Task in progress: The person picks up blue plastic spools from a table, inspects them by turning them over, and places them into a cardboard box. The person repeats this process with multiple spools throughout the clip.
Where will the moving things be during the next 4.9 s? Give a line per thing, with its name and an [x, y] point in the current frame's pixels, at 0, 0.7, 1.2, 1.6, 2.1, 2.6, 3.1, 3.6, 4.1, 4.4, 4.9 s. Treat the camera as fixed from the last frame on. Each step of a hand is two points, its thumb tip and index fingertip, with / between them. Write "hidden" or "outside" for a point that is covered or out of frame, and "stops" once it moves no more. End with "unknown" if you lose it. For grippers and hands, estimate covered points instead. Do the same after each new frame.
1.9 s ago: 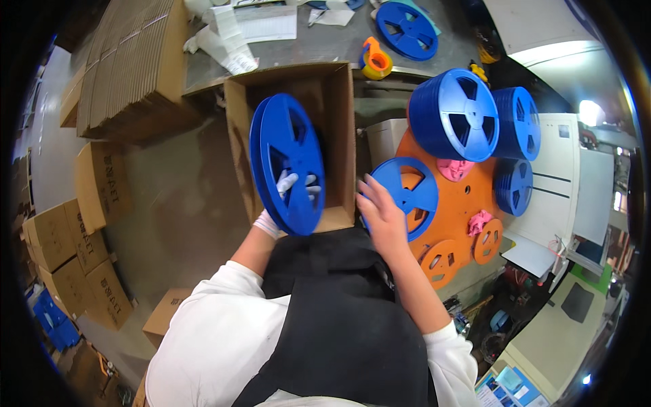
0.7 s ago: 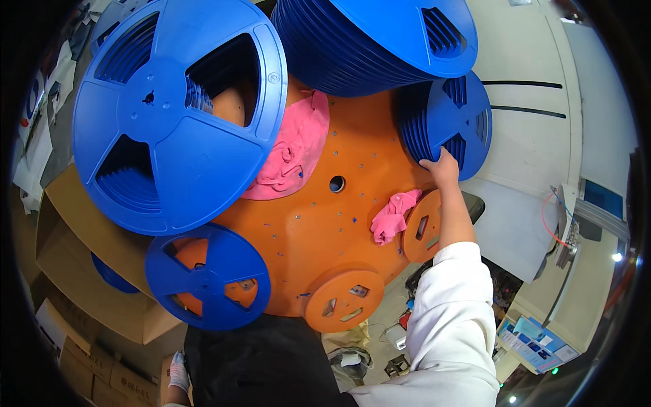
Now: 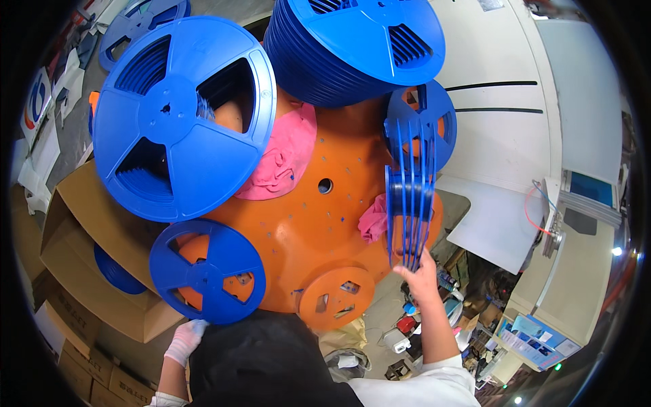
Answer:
bunch of blue plastic spools: [410, 195] [334, 366] [339, 382] [307, 368] [284, 373] [275, 402] [297, 396] [280, 405] outside outside outside
blue plastic spool: hidden [317, 283] [203, 306] [204, 263] [197, 278] hidden hidden hidden hidden hidden hidden
blue plastic spool: hidden hidden hidden hidden hidden [205, 334] [169, 263] [188, 288] stops
left hand: [204, 325]/[209, 325] [284, 366]/[299, 356] [159, 337]/[165, 322] [156, 293]/[159, 284] [154, 301]/[147, 285] [163, 323]/[148, 296] [152, 286]/[138, 267] [156, 282]/[131, 264] [231, 383]/[216, 371] [239, 379]/[246, 353] [233, 372]/[245, 345]
right hand: [391, 270]/[402, 249] [358, 368]/[346, 337] [370, 396]/[359, 369] [398, 391]/[376, 378] [390, 382]/[370, 388] outside/[336, 376] outside/[362, 393] outside/[354, 398] outside outside outside

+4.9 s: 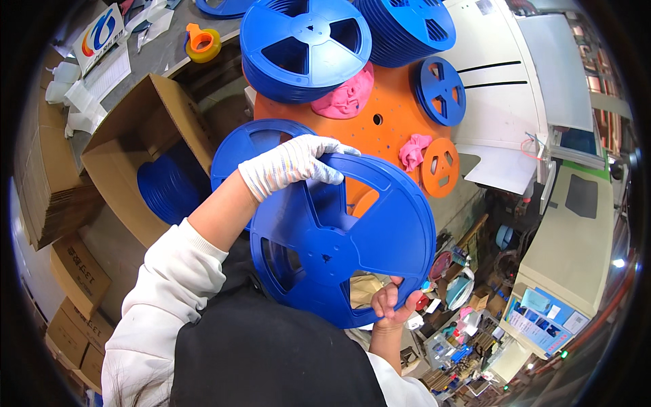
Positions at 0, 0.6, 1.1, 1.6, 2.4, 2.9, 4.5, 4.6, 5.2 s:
bunch of blue plastic spools: [336, 247] [363, 204] [361, 208] [337, 229] [340, 260] [359, 249] [343, 233] [339, 229] [330, 219]
blue plastic spool: hidden hidden hidden [309, 221] [206, 211] [204, 208] [136, 193] stops
left hand: [344, 181]/[356, 158] [225, 180]/[228, 169] [234, 194]/[235, 174] [300, 244]/[290, 191] [178, 247]/[226, 224] [178, 226]/[233, 225] [124, 219]/[156, 192] [126, 218]/[157, 187] [130, 217]/[161, 189]
right hand: [426, 294]/[391, 272] [437, 276]/[417, 242] [432, 280]/[417, 248] [359, 315]/[334, 251] [406, 291]/[373, 279] [429, 297]/[401, 289] [402, 296]/[390, 297] [405, 292]/[388, 291] [407, 280]/[386, 276]

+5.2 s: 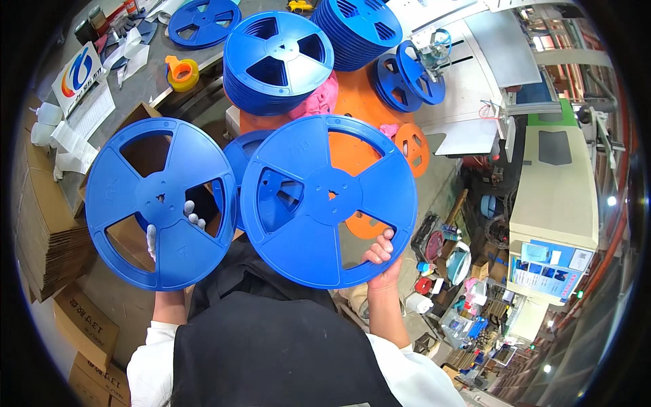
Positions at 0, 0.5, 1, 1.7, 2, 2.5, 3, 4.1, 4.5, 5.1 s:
bunch of blue plastic spools: [331, 198] [328, 184] [299, 170] [305, 191] [297, 193] [281, 191] [285, 203] [277, 212] [284, 209] [298, 212]
blue plastic spool: [161, 201] [194, 190] [264, 178] [266, 195] [272, 196] hidden hidden hidden hidden hidden
left hand: [153, 224]/[180, 195] [223, 219]/[220, 193] [267, 195]/[263, 162] [265, 218]/[242, 178] [263, 219]/[239, 179] [250, 224]/[253, 186] [259, 228]/[266, 185] [253, 232]/[267, 189] [260, 234]/[268, 189] [269, 232]/[275, 185]
right hand: [408, 235]/[390, 234] [404, 234]/[363, 230] [345, 265]/[326, 220] [367, 183]/[338, 177] [360, 184]/[347, 171] [368, 205]/[359, 198] [361, 194]/[346, 197] [353, 193]/[354, 192] [370, 195]/[371, 198] [371, 212]/[347, 207]

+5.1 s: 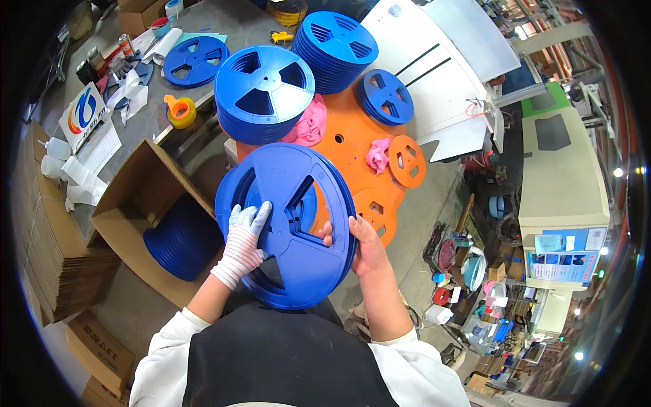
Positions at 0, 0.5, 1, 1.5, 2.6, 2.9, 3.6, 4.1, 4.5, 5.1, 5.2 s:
bunch of blue plastic spools: [289, 226] [292, 210] [285, 227] [303, 198] [255, 205] [247, 211] [253, 208] [273, 196] [251, 200] [318, 194] [319, 193]
blue plastic spool: hidden hidden hidden [241, 223] [219, 215] [223, 219] hidden hidden hidden [177, 222] [176, 220]
left hand: [268, 249]/[268, 204] [277, 234]/[284, 221] [237, 226]/[257, 217] [245, 229]/[246, 211] [221, 230]/[235, 210] [209, 234]/[229, 213] [214, 238]/[218, 229] [154, 241]/[163, 230] [246, 232]/[220, 205] [162, 242]/[204, 215] [160, 237]/[202, 211]
right hand: [353, 217]/[332, 216] [283, 259]/[293, 232] [297, 235]/[298, 221] [374, 211]/[346, 199] [288, 229]/[277, 211] [266, 242]/[266, 211] [328, 208]/[314, 204] [363, 205]/[342, 198] [316, 221]/[296, 207] [400, 203]/[376, 195] [400, 204]/[378, 195]

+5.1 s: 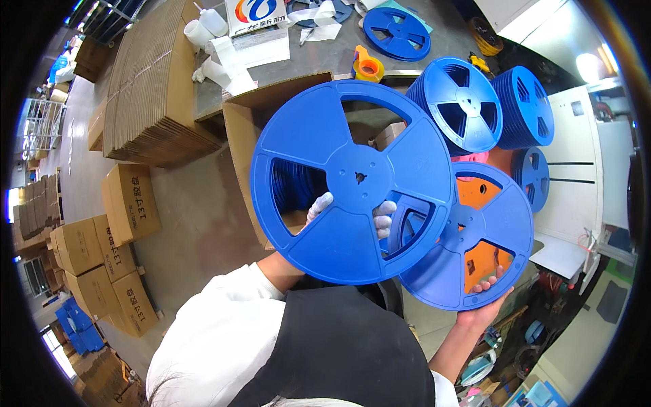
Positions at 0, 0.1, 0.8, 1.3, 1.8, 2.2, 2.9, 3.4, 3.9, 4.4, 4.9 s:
bunch of blue plastic spools: [464, 234] [463, 234] [457, 228] [460, 221] [467, 219] [428, 202] [404, 198] [381, 193] [362, 190] [341, 173] [318, 157]
blue plastic spool: [356, 180] [356, 177] [289, 158] [302, 165] [327, 171] [405, 196] hidden hidden hidden hidden hidden
left hand: [329, 187]/[383, 192] [329, 181]/[384, 187] [262, 176]/[317, 160] [288, 182]/[325, 163] [340, 199]/[349, 178] [423, 227]/[438, 217] [396, 206]/[426, 209] [367, 204]/[389, 211] [359, 198]/[383, 195] [357, 188]/[365, 174] [273, 218]/[275, 214]
right hand: [513, 287]/[502, 267] [512, 287]/[502, 268] [500, 291]/[498, 276] [501, 283]/[499, 268] [512, 293]/[497, 271] [368, 283]/[398, 240] [447, 266]/[463, 236] [342, 244]/[363, 203] [315, 249]/[332, 205] [327, 242]/[339, 205] [359, 163]/[354, 172]

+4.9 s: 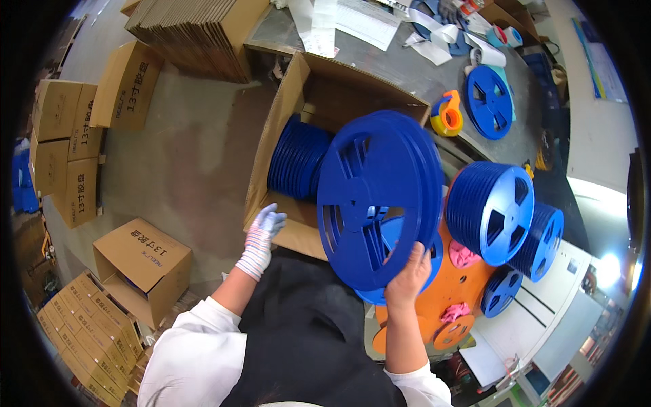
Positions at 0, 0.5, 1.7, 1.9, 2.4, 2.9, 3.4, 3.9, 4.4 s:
bunch of blue plastic spools: [378, 201] [352, 180] [337, 165] hidden hidden hidden hidden hidden hidden
blue plastic spool: hidden hidden hidden hidden hidden [420, 286] [420, 286] [423, 281] [445, 326]
blue plastic spool: [401, 254] [401, 254] [401, 254] [401, 254] [401, 254] [445, 305] [441, 303] [429, 286] [449, 328]
blue plastic spool: hidden hidden hidden hidden [400, 260] [400, 260] [401, 259] [421, 284] [442, 326]
row of blue plastic spools: [303, 161] [303, 161] [309, 157] [329, 167] [332, 175] stops
left hand: [275, 213]/[277, 206] [299, 167]/[291, 161] [292, 171]/[290, 152] [308, 196]/[313, 184] [309, 194]/[305, 177] [319, 219]/[320, 215] [357, 251]/[351, 238] [386, 280]/[385, 274] [409, 309]/[412, 299]
right hand: [419, 243]/[404, 241] [374, 194]/[370, 192] [315, 189]/[313, 182] [332, 205]/[341, 201] [316, 220]/[325, 206] [412, 315]/[432, 315] [418, 306]/[425, 306] [391, 291]/[406, 284] [435, 337]/[435, 323]

